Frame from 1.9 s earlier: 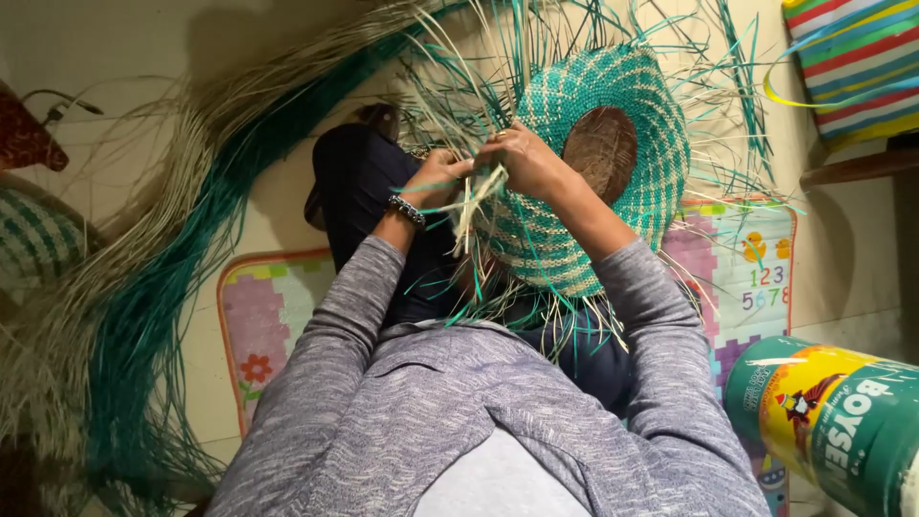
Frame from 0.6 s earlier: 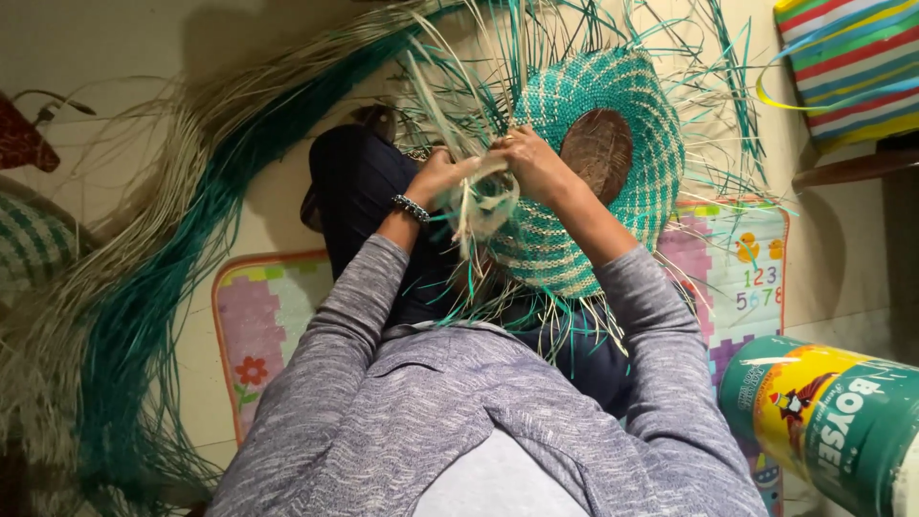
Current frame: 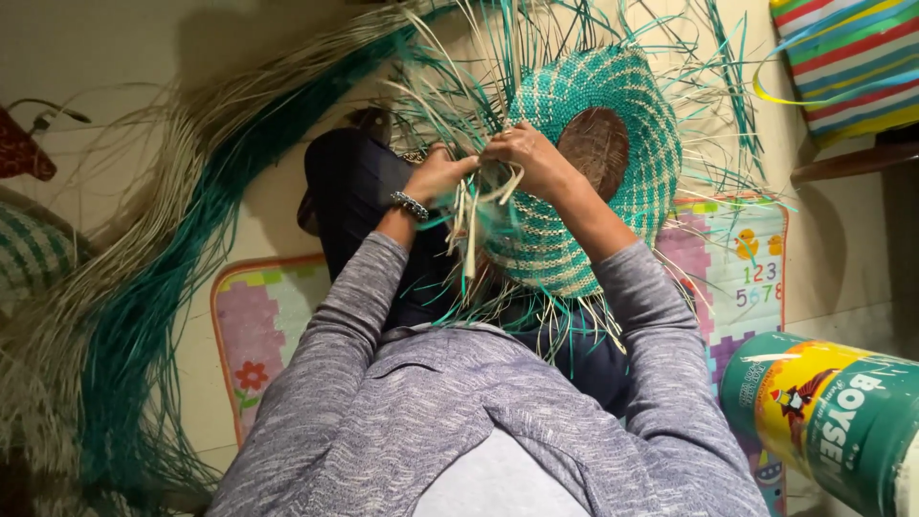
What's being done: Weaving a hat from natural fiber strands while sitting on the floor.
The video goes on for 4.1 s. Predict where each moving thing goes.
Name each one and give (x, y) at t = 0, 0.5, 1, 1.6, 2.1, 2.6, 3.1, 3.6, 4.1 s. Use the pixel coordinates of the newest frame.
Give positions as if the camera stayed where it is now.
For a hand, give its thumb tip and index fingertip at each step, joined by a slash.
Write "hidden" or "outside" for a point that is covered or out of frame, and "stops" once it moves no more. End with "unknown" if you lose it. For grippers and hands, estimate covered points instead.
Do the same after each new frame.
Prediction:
left hand: (475, 166)/(473, 165) (482, 162)/(483, 156) (481, 169)/(480, 166) (476, 159)/(463, 176) (473, 160)/(474, 160) (477, 151)/(471, 159) (472, 148)/(482, 151) (488, 153)/(486, 156) (470, 165)/(472, 163)
right hand: (487, 174)/(486, 166) (512, 184)/(493, 147) (485, 161)/(490, 145) (489, 158)/(482, 162) (492, 169)/(488, 164) (486, 155)/(490, 147) (483, 140)/(490, 135) (492, 139)/(496, 136) (501, 161)/(494, 159)

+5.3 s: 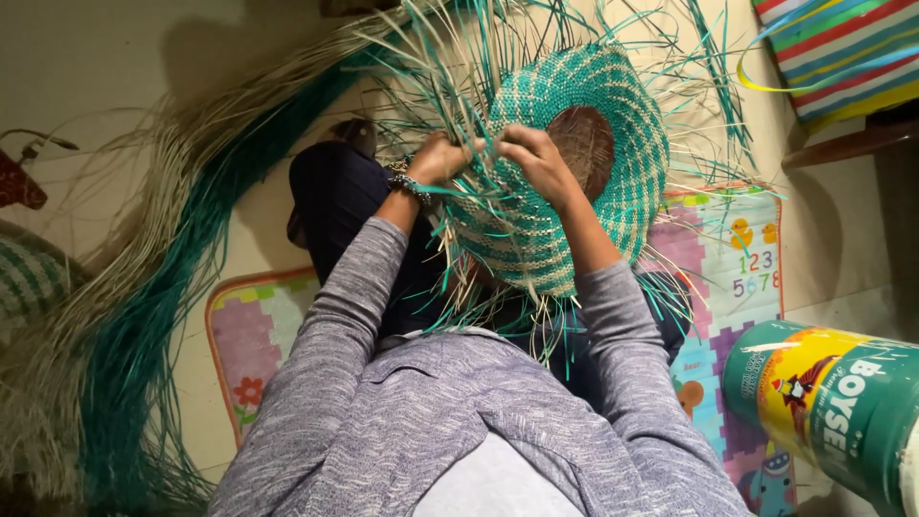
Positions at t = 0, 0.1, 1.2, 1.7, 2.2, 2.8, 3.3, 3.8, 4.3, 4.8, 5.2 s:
teal and cream woven hat: (564, 167) (562, 163) (571, 168) (576, 168) (583, 168) (571, 168) stops
left hand: (475, 145)/(469, 150) (474, 149)/(467, 148) (473, 153)/(476, 167) (489, 147)/(469, 147) (473, 145)/(462, 160) (448, 177)/(448, 178) (447, 175)/(448, 176) (445, 174)/(443, 179) (452, 170)/(452, 172) (444, 174)/(446, 179) (440, 177)/(445, 171)
right hand: (494, 145)/(489, 146) (503, 151)/(490, 153) (487, 156)/(488, 144) (499, 136)/(500, 125) (440, 186)/(447, 192) (517, 182)/(486, 146) (461, 184)/(454, 163) (500, 155)/(480, 138) (473, 136)/(481, 133) (446, 159)/(462, 154) (445, 170)/(459, 159)

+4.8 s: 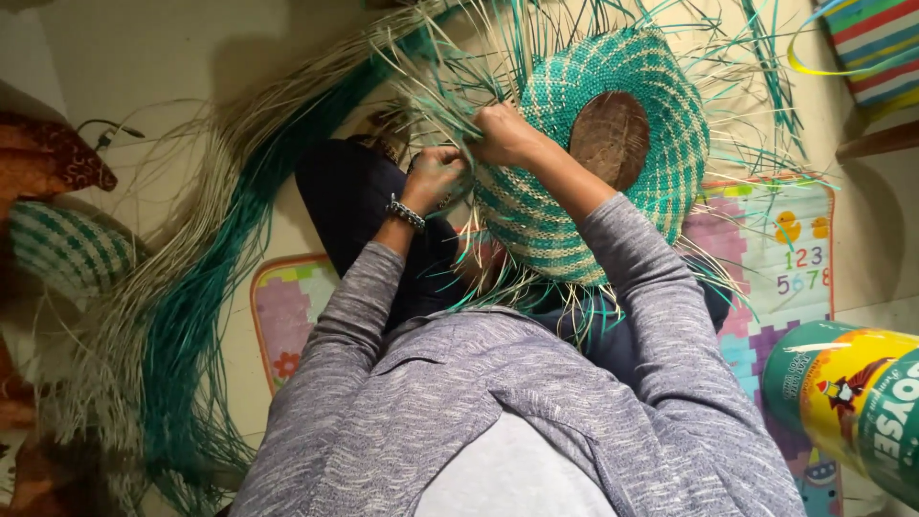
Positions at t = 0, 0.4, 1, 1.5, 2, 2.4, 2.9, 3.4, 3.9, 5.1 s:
left hand: (464, 167)/(466, 172) (459, 169)/(465, 164) (459, 171)/(459, 174) (475, 169)/(473, 169) (474, 179)/(474, 177) (474, 171)/(470, 179) (473, 165)/(465, 175) (478, 161)/(468, 174) (479, 163)/(466, 174) (498, 155)/(486, 161)
right hand: (466, 151)/(482, 146) (464, 162)/(479, 151) (462, 162)/(481, 153) (481, 154)/(485, 147) (476, 171)/(478, 169) (482, 175)/(475, 175) (483, 174)/(487, 171) (481, 163)/(490, 159) (479, 149)/(482, 145) (485, 147)/(501, 149)

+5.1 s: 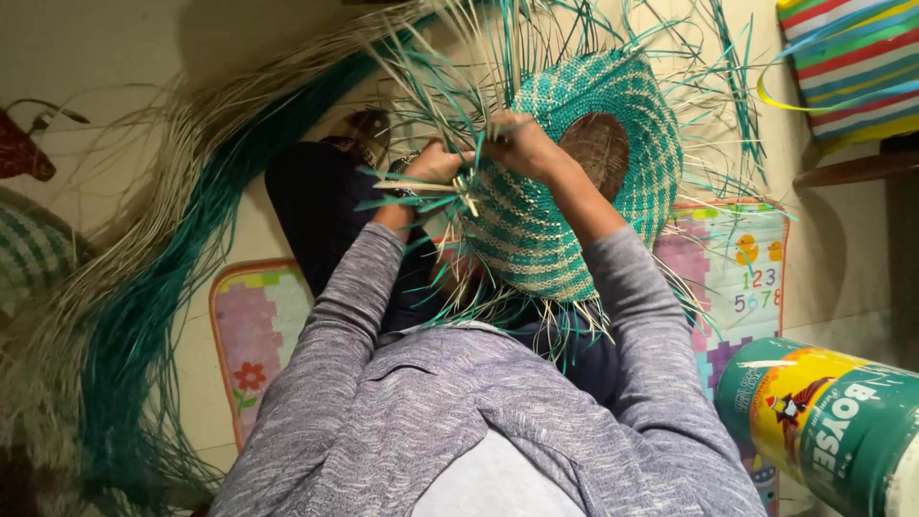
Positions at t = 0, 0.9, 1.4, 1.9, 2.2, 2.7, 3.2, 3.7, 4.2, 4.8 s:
left hand: (486, 156)/(473, 160) (468, 157)/(472, 161) (468, 164)/(467, 168) (480, 151)/(466, 157) (477, 156)/(479, 157) (483, 141)/(479, 143) (482, 150)/(471, 145) (492, 151)/(484, 150) (497, 162)/(486, 159) (500, 156)/(492, 158)
right hand: (477, 146)/(493, 150) (489, 138)/(493, 142) (503, 149)/(505, 153) (496, 149)/(503, 148) (499, 152)/(509, 160) (492, 148)/(499, 148) (498, 169)/(479, 168) (515, 271)/(507, 282) (512, 191)/(509, 190) (488, 116)/(475, 109)

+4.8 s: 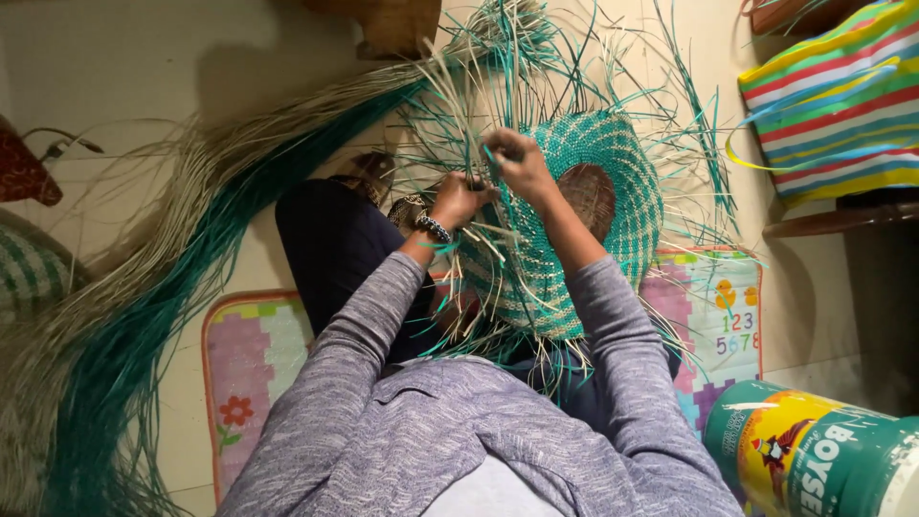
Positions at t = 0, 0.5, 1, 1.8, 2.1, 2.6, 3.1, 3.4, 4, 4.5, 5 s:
left hand: (499, 191)/(491, 194) (494, 194)/(480, 195) (464, 163)/(466, 174) (483, 197)/(490, 193) (511, 204)/(490, 194) (466, 191)/(466, 198) (435, 221)/(435, 223) (402, 213)/(412, 210) (472, 209)/(479, 199) (465, 190)/(464, 190) (330, 108)/(307, 90)
right hand: (492, 154)/(480, 147) (545, 42)/outside (442, 251)/(491, 185) (507, 199)/(500, 181) (507, 193)/(510, 179) (457, 224)/(450, 217) (474, 213)/(464, 208) (483, 200)/(479, 195) (476, 202)/(483, 199) (471, 197)/(477, 192) (484, 194)/(487, 196)

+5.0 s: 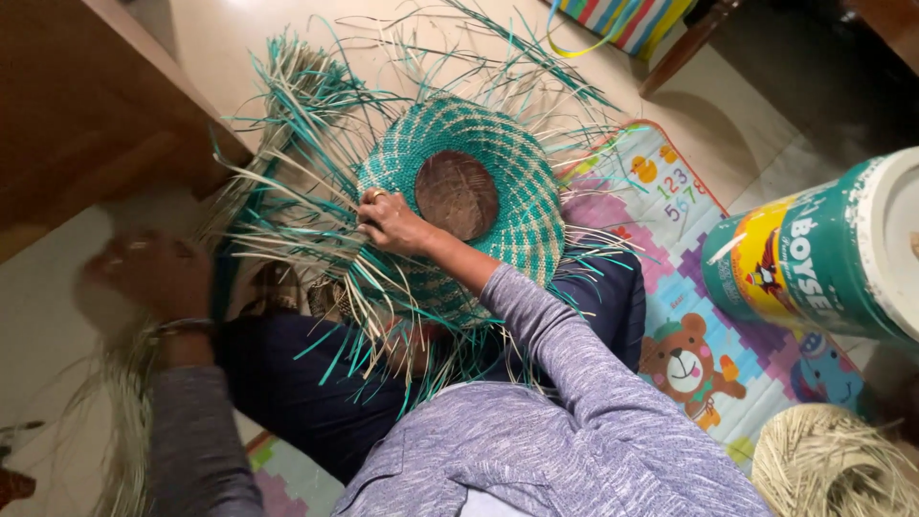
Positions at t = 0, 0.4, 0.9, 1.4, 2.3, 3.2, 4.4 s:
teal and cream woven hat: (457, 210) (456, 201) (448, 202) stops
left hand: (175, 243)/(144, 242) (205, 284)/(205, 286) (363, 249)/(363, 256) (349, 266)/(352, 272) (343, 264)/(349, 267) (341, 271)/(340, 260) (350, 246)/(352, 252)
right hand: (360, 228)/(366, 227) (361, 231)/(367, 215) (350, 219)/(347, 226) (323, 334)/(323, 335) (352, 252)/(354, 246) (342, 242)/(323, 239) (340, 256)/(349, 241)

